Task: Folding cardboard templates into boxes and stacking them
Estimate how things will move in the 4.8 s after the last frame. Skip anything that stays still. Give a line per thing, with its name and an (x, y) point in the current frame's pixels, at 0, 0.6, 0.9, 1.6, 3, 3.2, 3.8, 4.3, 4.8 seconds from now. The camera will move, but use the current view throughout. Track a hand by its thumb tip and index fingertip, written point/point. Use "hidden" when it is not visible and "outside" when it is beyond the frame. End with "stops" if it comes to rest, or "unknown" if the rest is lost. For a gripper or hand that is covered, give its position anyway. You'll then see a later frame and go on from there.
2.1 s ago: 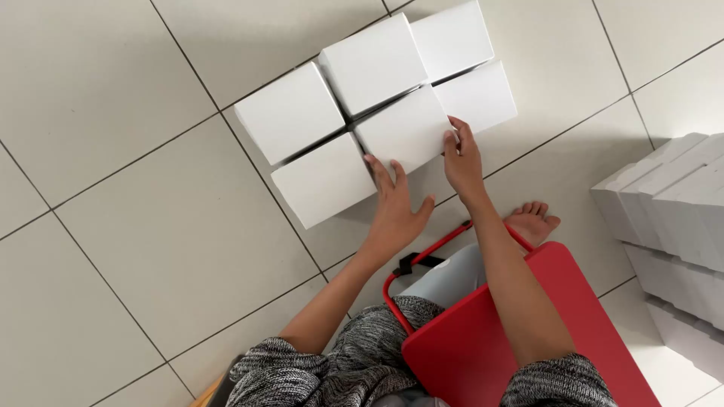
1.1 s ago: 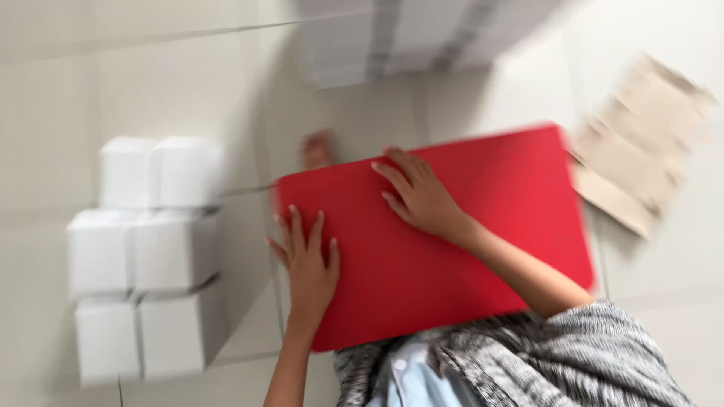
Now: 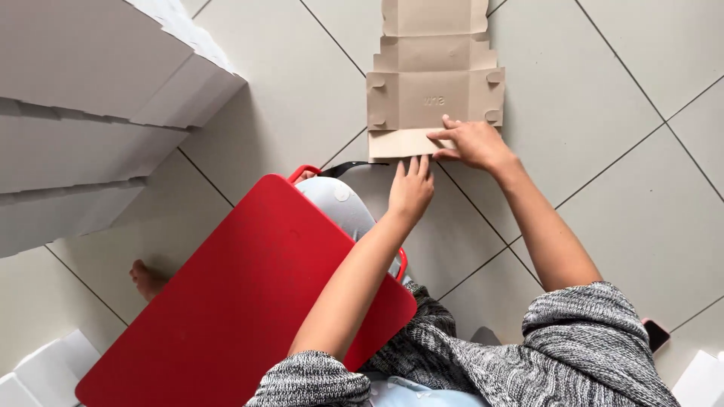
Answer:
cardboard template folded into a white box: (436, 85) (506, 26) (408, 118) outside (214, 405) (226, 386) (236, 381) (244, 384) (235, 395)
left hand: (423, 185)/(429, 171) (401, 210)/(411, 159) (400, 153)/(402, 132) (191, 369)/(136, 351) (238, 397)/(182, 399) (269, 344)/(220, 347) (239, 362)/(203, 352) (260, 336)/(225, 326) (237, 362)/(207, 349)
right hand: (434, 156)/(432, 141) (576, 19)/(565, 30) (467, 200)/(456, 205) (285, 401)/(287, 401) (307, 313)/(281, 289) (278, 339)/(245, 324) (262, 321)/(231, 277) (277, 320)/(253, 303) (274, 317)/(252, 298)

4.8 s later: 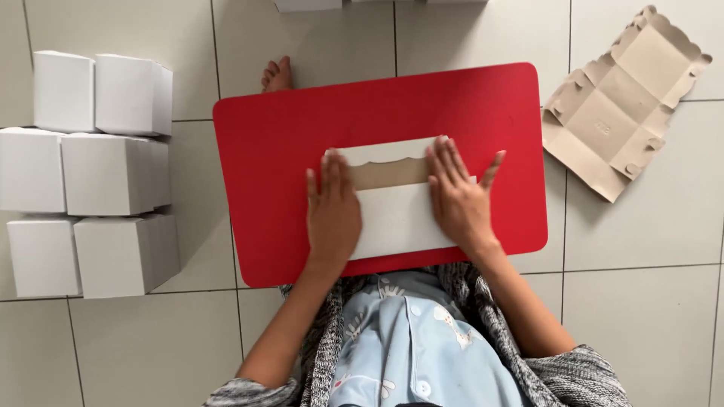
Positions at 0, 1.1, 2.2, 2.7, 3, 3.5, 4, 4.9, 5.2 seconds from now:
cardboard template folded into a white box: (396, 200) (372, 149) (338, 161) (332, 157) (328, 157) (383, 179) (375, 172) (366, 177) (355, 179)
left hand: (351, 189)/(343, 158) (412, 206)/(398, 164) (406, 205)/(404, 206) (399, 213)/(400, 204) (408, 210)/(407, 199) (352, 258)/(345, 262) (396, 242)/(399, 202) (403, 261)/(391, 207) (400, 261)/(435, 233)
right hand: (429, 175)/(425, 146) (456, 175)/(464, 174) (416, 200)/(427, 212) (411, 208)/(415, 208) (400, 213)/(415, 210) (483, 135)/(471, 128) (419, 213)/(426, 201) (410, 225)/(411, 221) (418, 256)/(415, 176)

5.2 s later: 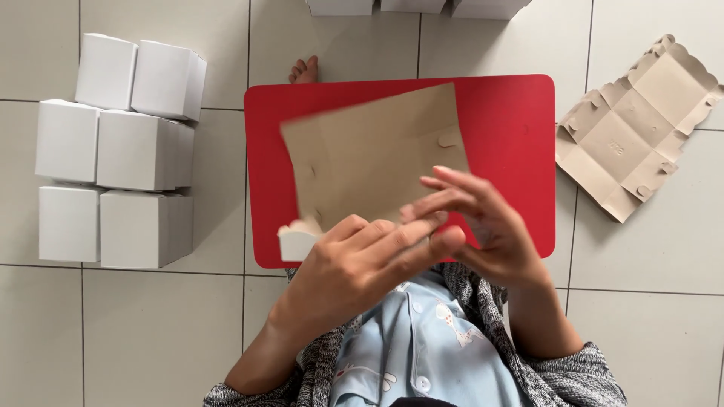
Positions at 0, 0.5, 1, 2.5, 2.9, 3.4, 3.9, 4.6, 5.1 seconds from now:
cardboard template folded into a white box: (379, 170) (420, 136) (419, 142) (394, 145) (380, 163) (367, 147) (368, 146) (361, 152) (374, 147)
left hand: (415, 254)/(456, 227) (333, 229)/(367, 184) (421, 238)/(420, 194) (431, 215)/(429, 190) (419, 232)/(421, 220) (415, 207)/(410, 202) (408, 195)/(405, 192) (414, 208)/(418, 198) (413, 212)/(426, 174)
right hand: (435, 250)/(439, 171) (372, 246)/(366, 231) (492, 172)/(499, 150) (460, 204)/(472, 157) (417, 222)/(418, 184) (462, 216)/(470, 204) (441, 202)/(447, 204) (424, 195)/(430, 199) (423, 187)/(444, 189)

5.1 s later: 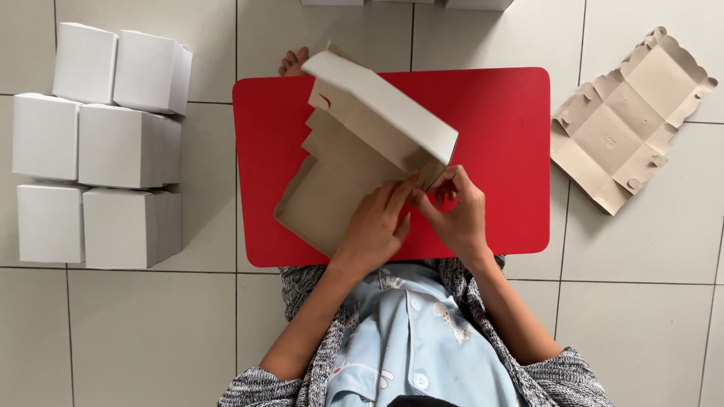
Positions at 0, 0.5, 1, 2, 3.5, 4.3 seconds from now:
cardboard template folded into a white box: (364, 147) (357, 142) (337, 160) (364, 165) (420, 194) (428, 190)
left hand: (405, 214)/(417, 175) (393, 195)/(398, 183) (395, 206)/(395, 187) (402, 192)/(400, 190) (430, 198)/(446, 193) (399, 173)/(405, 184)
right hand: (415, 188)/(436, 190) (412, 195)/(419, 200) (409, 201)/(413, 201) (506, 218)/(447, 156) (478, 190)/(475, 163) (489, 172)/(479, 151)

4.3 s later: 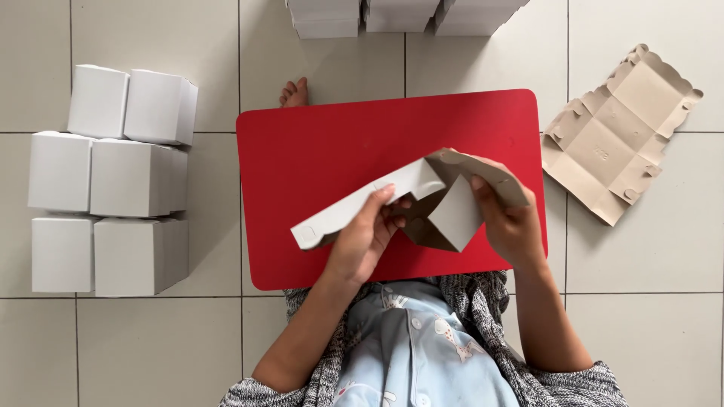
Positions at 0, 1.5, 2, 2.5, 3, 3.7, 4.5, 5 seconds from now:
cardboard template folded into a white box: (419, 201) (397, 210) (401, 203) (399, 200) (407, 194) (412, 191) (409, 183) (407, 171)
left hand: (390, 186)/(397, 197) (418, 209)/(423, 199) (418, 227)/(426, 210) (410, 225)/(419, 206) (441, 231)/(444, 226) (435, 210)/(432, 193) (432, 207)/(428, 182) (415, 188)/(416, 173)
right hand: (476, 182)/(466, 162) (421, 200)/(422, 198) (421, 199)/(428, 197) (409, 204)/(416, 186) (413, 201)/(429, 164) (452, 203)/(456, 206) (444, 198)/(448, 206) (434, 216)/(434, 197)

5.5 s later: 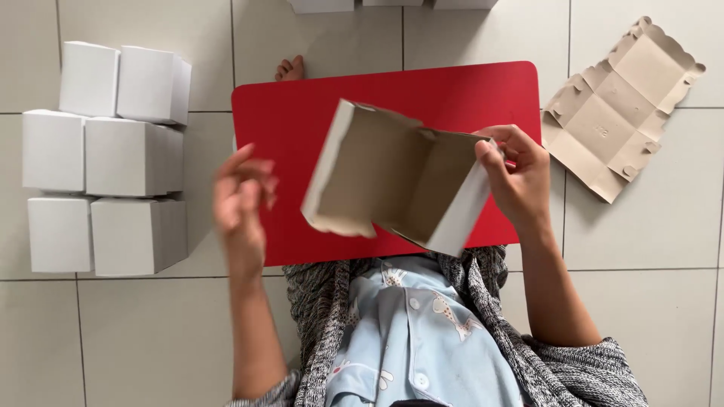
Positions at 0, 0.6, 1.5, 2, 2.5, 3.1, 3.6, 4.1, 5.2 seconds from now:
cardboard template folded into a white box: (398, 175) (424, 216) (375, 165) (361, 185) (351, 195) (115, 33) (81, 47) (84, 67) hidden
left hand: (249, 177)/(250, 149) (399, 231)/(384, 161) (394, 203)/(359, 127) (364, 206)/(318, 170) (331, 221)/(291, 201) (109, 76)/(64, 60) (116, 86)/(75, 71) (112, 104)/(96, 98) (516, 147)/(527, 136)
right hand: (478, 142)/(476, 136) (426, 161)/(443, 137) (411, 246)/(432, 175) (404, 174)/(406, 138) (398, 175)/(399, 155) (164, 6)/outside (109, 16)/(85, 1) (117, 50)/(87, 9) (550, 172)/(568, 152)

